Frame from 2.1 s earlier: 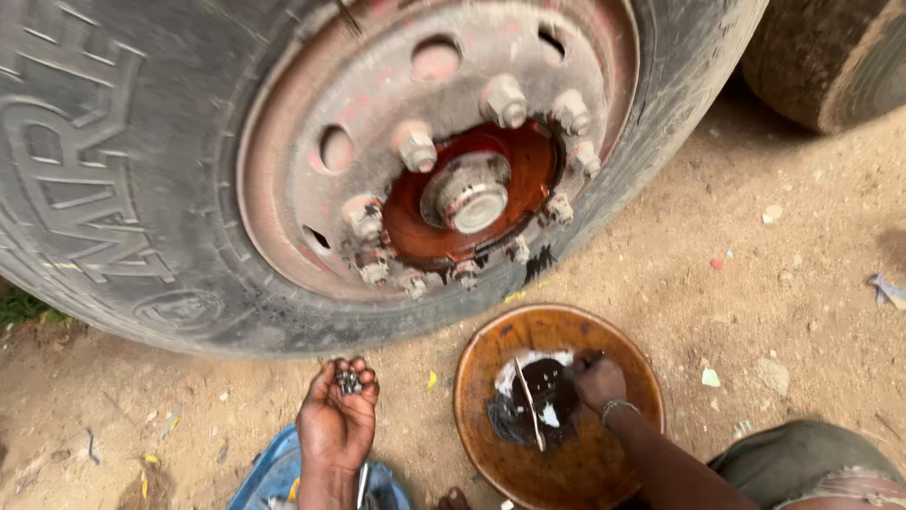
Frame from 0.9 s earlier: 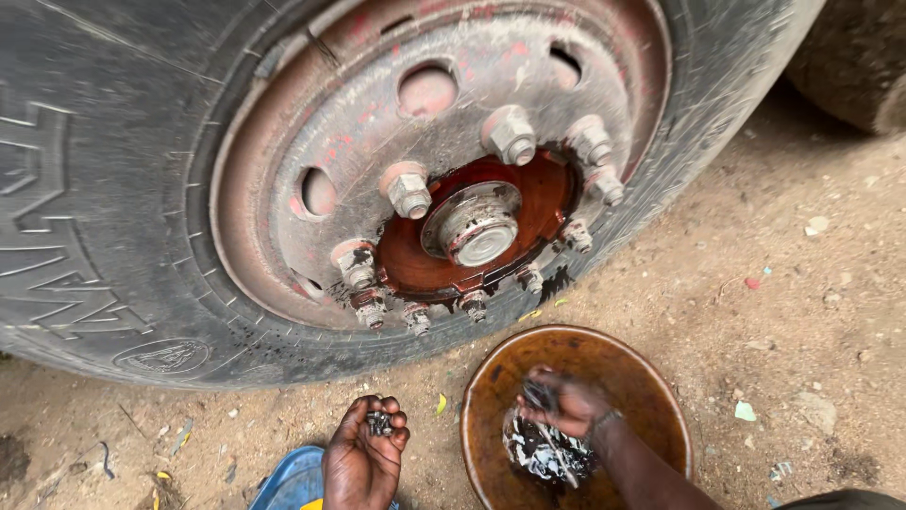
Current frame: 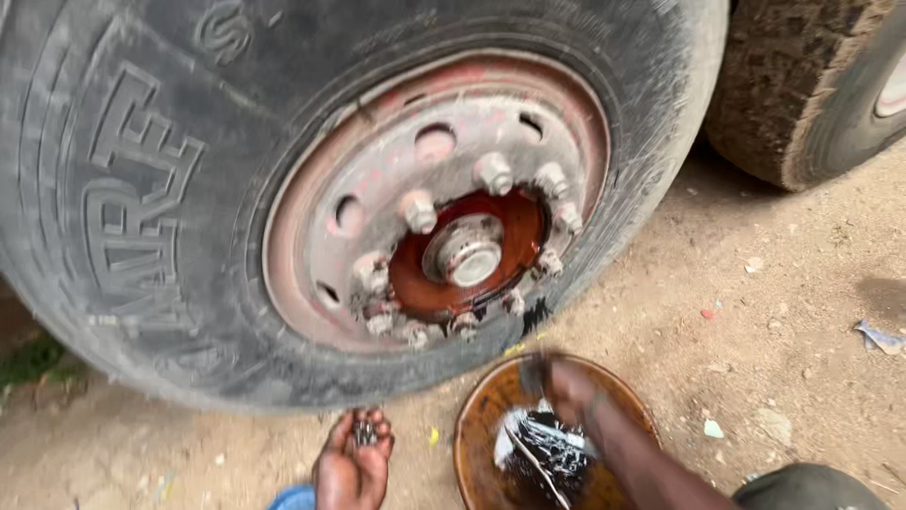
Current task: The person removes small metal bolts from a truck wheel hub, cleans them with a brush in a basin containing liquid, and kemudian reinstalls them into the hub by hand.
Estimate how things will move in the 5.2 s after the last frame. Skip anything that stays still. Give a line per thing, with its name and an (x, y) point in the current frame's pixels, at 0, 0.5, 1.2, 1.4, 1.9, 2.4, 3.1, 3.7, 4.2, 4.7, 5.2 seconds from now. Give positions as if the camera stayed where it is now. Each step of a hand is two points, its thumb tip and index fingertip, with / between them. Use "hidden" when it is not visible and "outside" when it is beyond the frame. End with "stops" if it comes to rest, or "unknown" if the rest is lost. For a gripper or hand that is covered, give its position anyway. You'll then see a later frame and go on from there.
bunch of small metal bolts: (365, 433) (359, 428) (350, 442) (358, 434) (369, 438) (357, 440) (356, 441) (365, 435) (350, 441) (342, 443) (352, 447)
small dark rag: (532, 374) (454, 238) (516, 262) (515, 230) (438, 262) (427, 255) (474, 211) (423, 253) (428, 248) (450, 308) (472, 302)
left hand: (345, 411)/(358, 415) (340, 410)/(353, 413) (328, 419)/(344, 420) (337, 416)/(351, 420) (347, 417)/(361, 423) (336, 423)/(352, 426) (332, 428)/(347, 430) (344, 416)/(358, 419) (328, 424)/(343, 428) (319, 428)/(335, 430) (327, 431)/(343, 433)
right hand: (532, 343)/(533, 333) (461, 256)/(452, 252) (514, 246)/(516, 249) (521, 233)/(523, 229) (454, 268)/(446, 272) (464, 258)/(457, 272) (486, 222)/(469, 218) (450, 272)/(429, 265) (429, 267)/(424, 242) (440, 304)/(439, 294) (468, 307)/(453, 301)

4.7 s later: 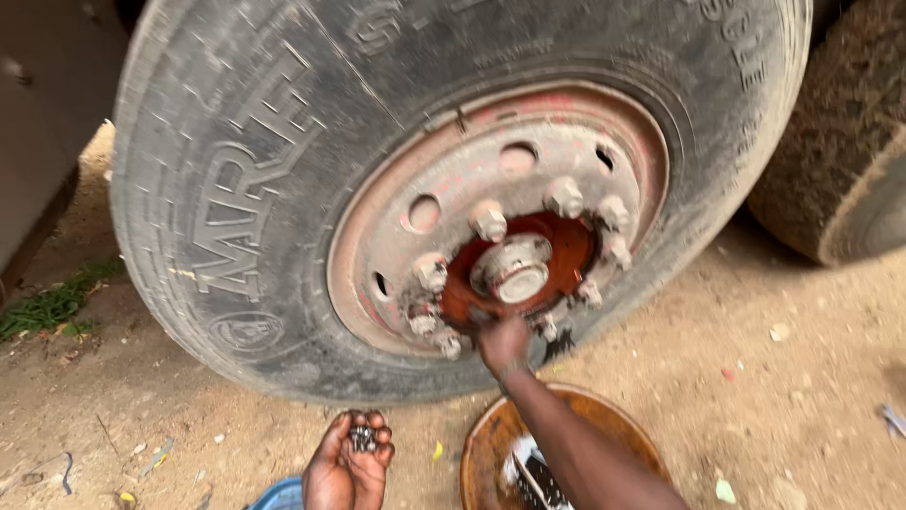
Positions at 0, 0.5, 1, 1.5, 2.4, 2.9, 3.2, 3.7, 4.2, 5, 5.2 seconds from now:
bunch of small metal bolts: (362, 438) (368, 444) (366, 445) (370, 444) (365, 447) (361, 445) (363, 443) (346, 451) (359, 446) (369, 436) (370, 434)
small dark rag: (481, 320) (505, 317) (514, 253) (557, 268) (524, 316) (476, 263) (542, 261) (544, 249) (515, 315) (481, 299) (475, 299)
left hand: (342, 419)/(358, 423) (346, 424)/(361, 428) (345, 428)/(361, 431) (351, 420)/(365, 426) (346, 424)/(361, 429) (342, 424)/(358, 428) (345, 422)/(360, 426) (327, 430)/(342, 434) (338, 424)/(354, 429) (351, 415)/(365, 418) (353, 415)/(365, 419)
right hand: (473, 315)/(472, 305) (501, 322)/(486, 314) (507, 271)/(502, 263) (556, 270)/(554, 258) (540, 295)/(535, 285) (471, 270)/(464, 271) (538, 255)/(530, 257) (546, 246)/(549, 239) (539, 301)/(536, 292) (491, 289)/(488, 285) (487, 291)/(483, 283)

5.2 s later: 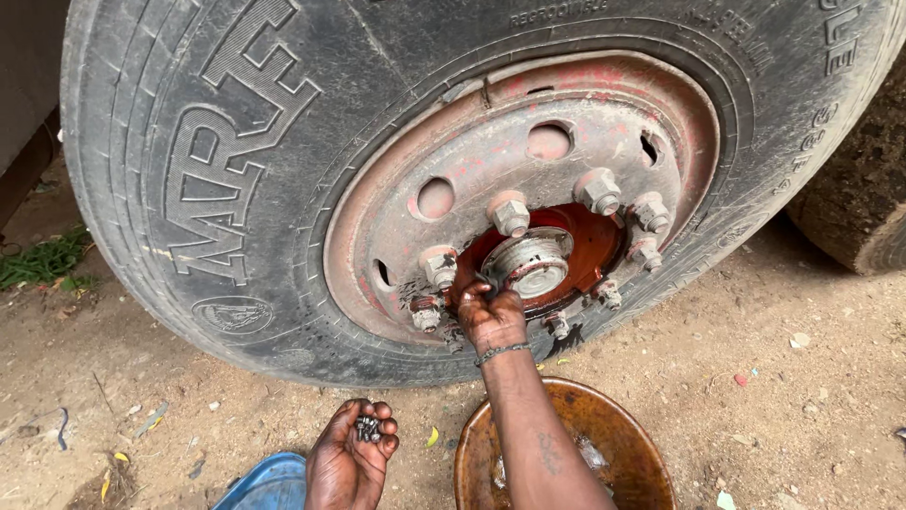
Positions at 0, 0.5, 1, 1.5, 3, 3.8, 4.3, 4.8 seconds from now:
bunch of small metal bolts: (368, 428) (359, 429) (353, 431) (362, 433) (371, 423) (389, 413) stops
small dark rag: (486, 289) (544, 236) (503, 266) (506, 255) (581, 264) (525, 319) (585, 383) (588, 402)
left hand: (351, 406)/(363, 412) (341, 411)/(354, 413) (333, 412)/(347, 416) (341, 413)/(357, 414) (355, 401)/(368, 407) (372, 393)/(384, 400) (373, 393)/(387, 400) (378, 391)/(392, 398)
right hand: (499, 281)/(496, 273) (553, 236)/(553, 228) (507, 317)/(506, 310) (508, 286)/(487, 275) (594, 269)/(586, 267) (533, 321)/(523, 315) (582, 361)/(570, 355) (599, 384)/(583, 385)

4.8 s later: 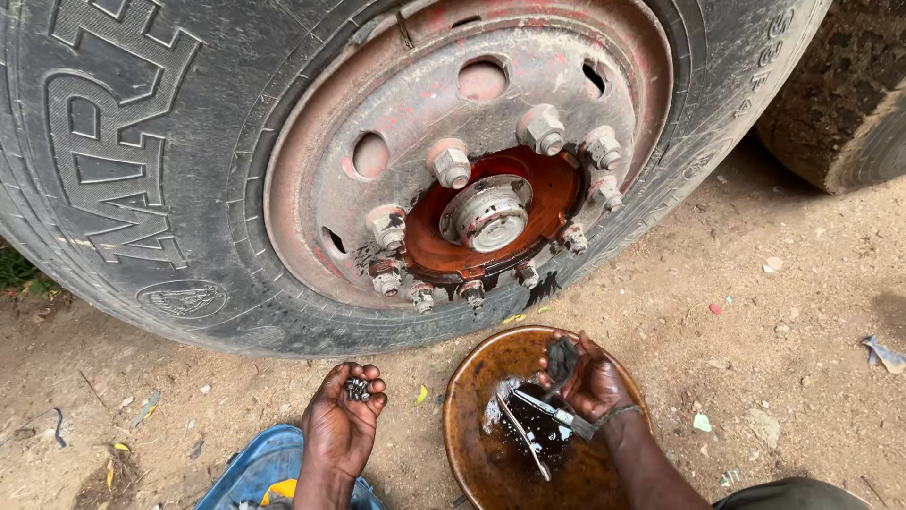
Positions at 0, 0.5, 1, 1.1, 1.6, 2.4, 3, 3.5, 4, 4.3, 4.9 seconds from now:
bunch of small metal bolts: (357, 388) (352, 391) (351, 390) (353, 390) (362, 392) (349, 388) (344, 401) (342, 404) (356, 400) (363, 397) (354, 408)
small dark rag: (561, 360) (544, 406) (555, 359) (560, 363) (553, 412) (545, 417) (536, 228) (522, 261) (492, 276) (437, 285) (463, 280)
left hand: (341, 367)/(355, 372) (337, 368)/(351, 374) (335, 366)/(348, 374) (337, 366)/(350, 373) (343, 370)/(357, 377) (337, 370)/(352, 378) (325, 378)/(340, 384) (325, 380)/(340, 386) (340, 378)/(353, 384) (344, 377)/(357, 383) (336, 381)/(350, 387)
right hand: (570, 341)/(556, 344) (545, 384)/(537, 386) (568, 330)/(560, 364) (570, 334)/(563, 357) (553, 392)/(539, 396) (529, 403)/(527, 404) (545, 226)/(547, 216) (527, 265)/(517, 256) (489, 276)/(492, 276) (468, 274)/(453, 267) (457, 265)/(459, 257)

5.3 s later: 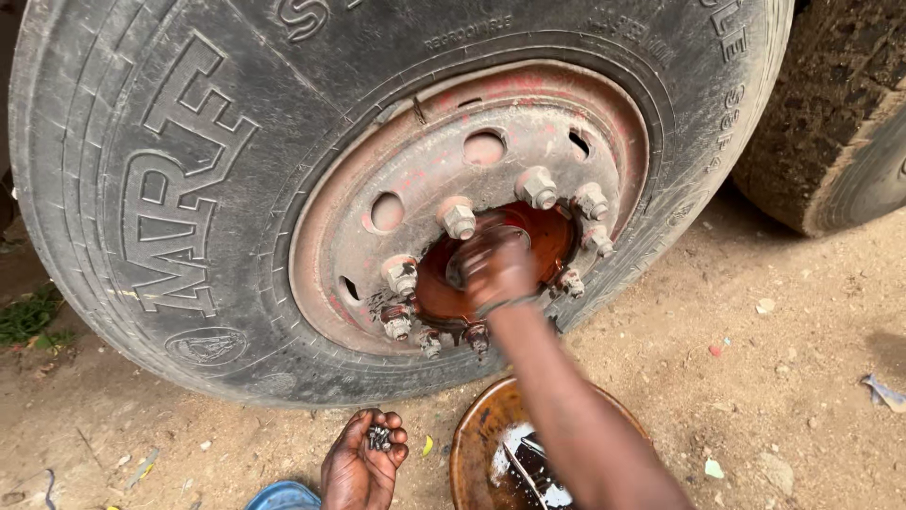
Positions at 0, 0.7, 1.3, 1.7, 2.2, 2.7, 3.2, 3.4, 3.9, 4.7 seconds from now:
bunch of small metal bolts: (379, 436) (378, 435) (370, 437) (363, 439) (373, 432) (393, 435) (391, 435) (396, 436) (425, 439) (425, 437)
small dark rag: (481, 237) (532, 216) (433, 294) (544, 282) (488, 318) (573, 426) (573, 448) (549, 468) hidden hidden
left hand: (360, 417)/(375, 421) (359, 414)/(374, 421) (353, 415)/(368, 420) (347, 414)/(362, 421) (357, 409)/(368, 414) (373, 410)/(398, 408) (374, 412)/(398, 409) (386, 416)/(403, 406) (417, 422)/(431, 404) (412, 415)/(436, 408)
right hand: (497, 242)/(493, 234) (534, 211)/(534, 211) (425, 324)/(425, 317) (530, 270)/(534, 277) (488, 322)/(495, 308) (570, 416)/(583, 427) (579, 438)/(586, 441) (563, 436)/(559, 410) (449, 429)/(436, 422) (464, 424)/(456, 416)

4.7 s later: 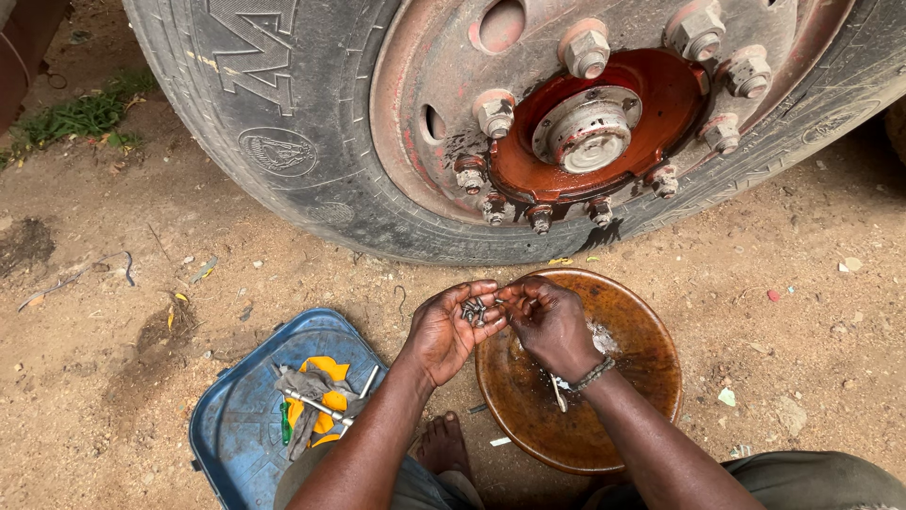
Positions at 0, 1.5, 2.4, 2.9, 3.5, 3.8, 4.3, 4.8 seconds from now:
bunch of small metal bolts: (473, 310) (499, 325) (544, 315) (547, 314) (566, 324) (571, 326) (563, 331) (549, 330)
paintbrush with metal ferrule: hidden (558, 340) (580, 289) (569, 291) (631, 317) (632, 315) (601, 313) (614, 303)
left hand: (465, 286)/(489, 287) (498, 307)/(507, 316) (536, 299)/(550, 294) (537, 296)/(553, 293) (554, 302)/(565, 310) (556, 313)/(571, 310) (561, 313)/(574, 306) (540, 309)/(555, 307)
right hand: (514, 310)/(507, 300) (561, 355)/(564, 353) (556, 295)/(557, 293) (565, 296)/(558, 296) (595, 324)/(591, 311) (602, 317)/(601, 304) (601, 317)/(588, 318) (585, 311)/(580, 309)

